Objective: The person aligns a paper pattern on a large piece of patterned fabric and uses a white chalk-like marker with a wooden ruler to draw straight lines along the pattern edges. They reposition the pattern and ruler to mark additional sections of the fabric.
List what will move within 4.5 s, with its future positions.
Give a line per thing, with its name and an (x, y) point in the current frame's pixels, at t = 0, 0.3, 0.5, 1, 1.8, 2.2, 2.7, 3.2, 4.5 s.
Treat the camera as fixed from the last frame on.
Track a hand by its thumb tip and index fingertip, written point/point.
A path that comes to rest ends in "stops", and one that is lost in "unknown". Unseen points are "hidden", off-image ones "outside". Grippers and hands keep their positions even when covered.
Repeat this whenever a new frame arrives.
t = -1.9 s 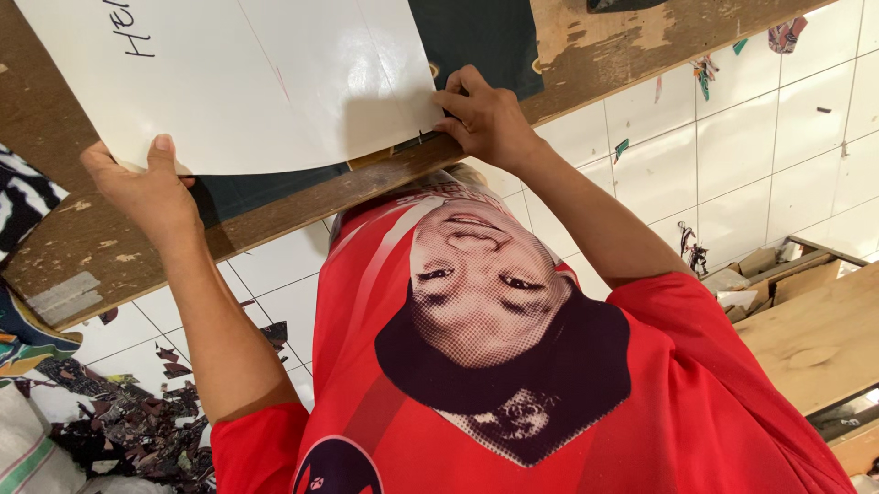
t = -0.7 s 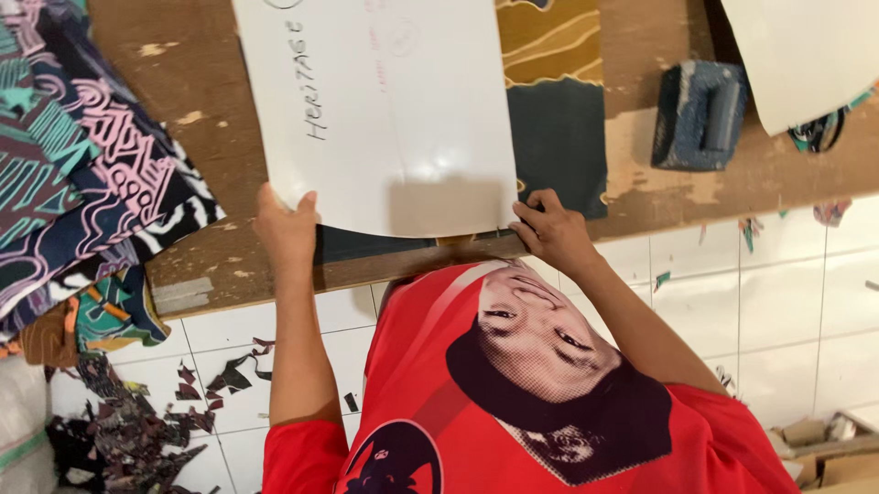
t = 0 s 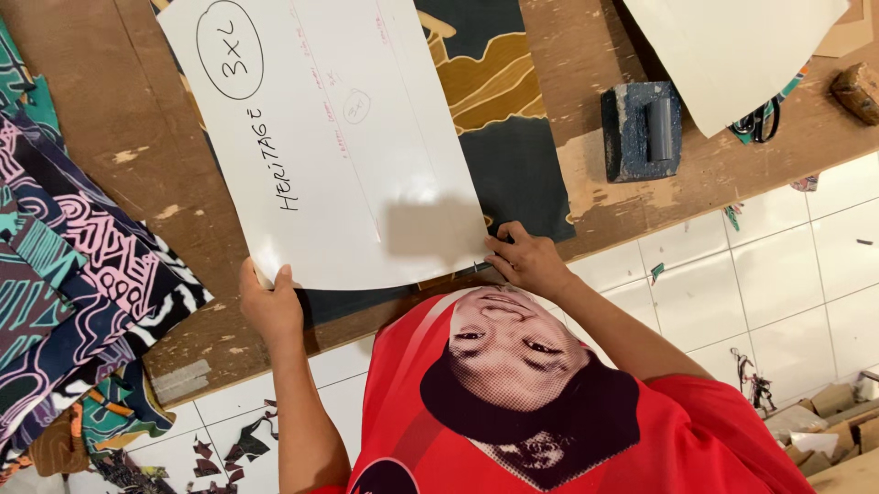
white paper pattern marked HERITAGE 3XL: (330, 121) (332, 116) (333, 116) (335, 115) (314, 102) (339, 164) (313, 187) (347, 241) (392, 203)
brown tape-wrapped weight block: (857, 92) (857, 92) (857, 92) (857, 92) (857, 92) (857, 92) (849, 82) (860, 84) (420, 187)
left hand: (286, 268)/(261, 257) (285, 266)/(259, 252) (286, 264)/(253, 253) (287, 261)/(253, 251) (272, 261)/(232, 251) (296, 263)/(248, 259) (266, 272)/(241, 268) (259, 269)/(243, 267) (363, 275)/(334, 261)
right hand: (488, 260)/(487, 241) (486, 260)/(486, 241) (487, 261)/(487, 241) (488, 260)/(488, 241) (456, 264)/(456, 246) (720, 157)/(722, 153) (822, 94)/(859, 72) (825, 94)/(855, 60) (438, 179)/(451, 141)

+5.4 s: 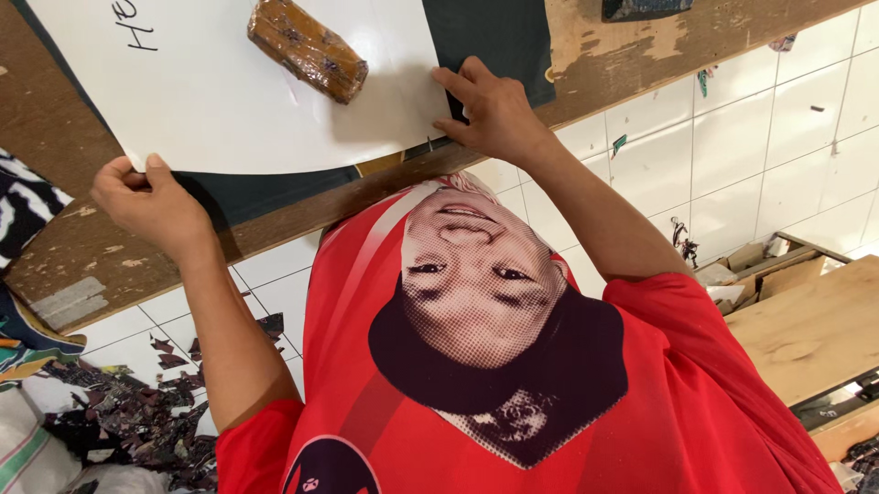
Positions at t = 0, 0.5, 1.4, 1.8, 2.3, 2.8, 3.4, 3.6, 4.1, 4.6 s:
white paper pattern marked HERITAGE 3XL: (240, 75) (229, 30) (274, 85) (261, 92) (244, 72) (246, 73) (250, 74) (247, 69) outside outside
brown tape-wrapped weight block: (308, 49) (308, 49) (308, 49) (285, 54) (28, 177) (42, 192) stops
left hand: (155, 164)/(134, 165) (143, 160)/(140, 174) (283, 108)/(274, 38) (280, 97)/(250, 47) (80, 189)/(12, 193) (153, 159)/(126, 159) (150, 153)/(122, 151) (154, 153)/(116, 147) (183, 150)/(152, 149) (178, 155)/(155, 146)
right hand: (441, 125)/(437, 71) (436, 115)/(439, 76) (437, 77)/(444, 65) (432, 74)/(438, 65) (439, 74)/(444, 67) (431, 63)/(434, 59) (427, 50)/(441, 58) (427, 48)/(440, 54) (427, 62)/(439, 56) (428, 60)/(443, 58)

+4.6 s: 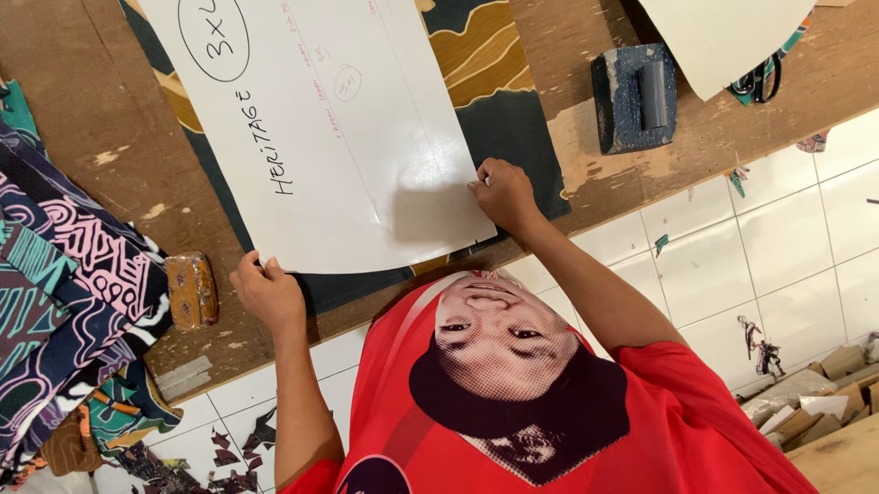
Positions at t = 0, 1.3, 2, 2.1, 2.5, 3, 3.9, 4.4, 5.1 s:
white paper pattern marked HERITAGE 3XL: (324, 107) (350, 198) (353, 201) (353, 199) (362, 172) (342, 114) (334, 111) (317, 75) (317, 75)
brown tape-wrapped weight block: (191, 290) (191, 290) (191, 290) (191, 290) (194, 275) (317, 162) (338, 160) stops
white tailor's chalk: hidden hidden hidden hidden hidden hidden hidden (453, 126) (288, 28)
left hand: (273, 263)/(257, 256) (257, 262)/(246, 251) (264, 265)/(251, 255) (269, 263)/(253, 255) (240, 279)/(184, 270) (360, 188)/(314, 148) (309, 223)/(298, 206) (269, 182)/(259, 167) (281, 100)/(254, 58)
right hand: (471, 184)/(483, 182) (476, 175)/(490, 174) (480, 175)/(495, 169) (483, 175)/(496, 164) (495, 178)/(493, 149) (490, 188)/(488, 159) (499, 195)/(502, 170) (447, 138)/(443, 119) (285, 43)/(292, 27)

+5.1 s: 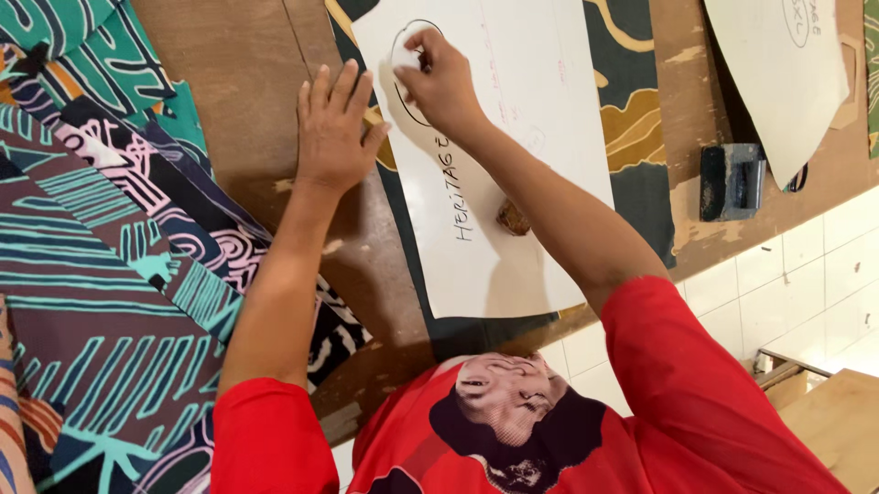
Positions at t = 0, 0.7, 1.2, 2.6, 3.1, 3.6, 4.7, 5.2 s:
white tailor's chalk: (407, 56) (376, 24) (373, 13) (431, 280) (481, 276) (445, 271) (441, 250) (468, 260)
left hand: (384, 124)/(366, 79) (406, 138)/(386, 101) (407, 139)/(388, 103) (417, 260)/(412, 210) (424, 256)/(415, 210) (486, 311)/(470, 283) (409, 267)/(408, 254) unknown
right hand: (400, 70)/(409, 55) (373, 30)/(378, 24) (371, 14)/(379, 22) (430, 287)/(431, 270) (483, 292)/(483, 277) (460, 271)/(447, 261) (447, 254)/(435, 244) (479, 261)/(470, 257)

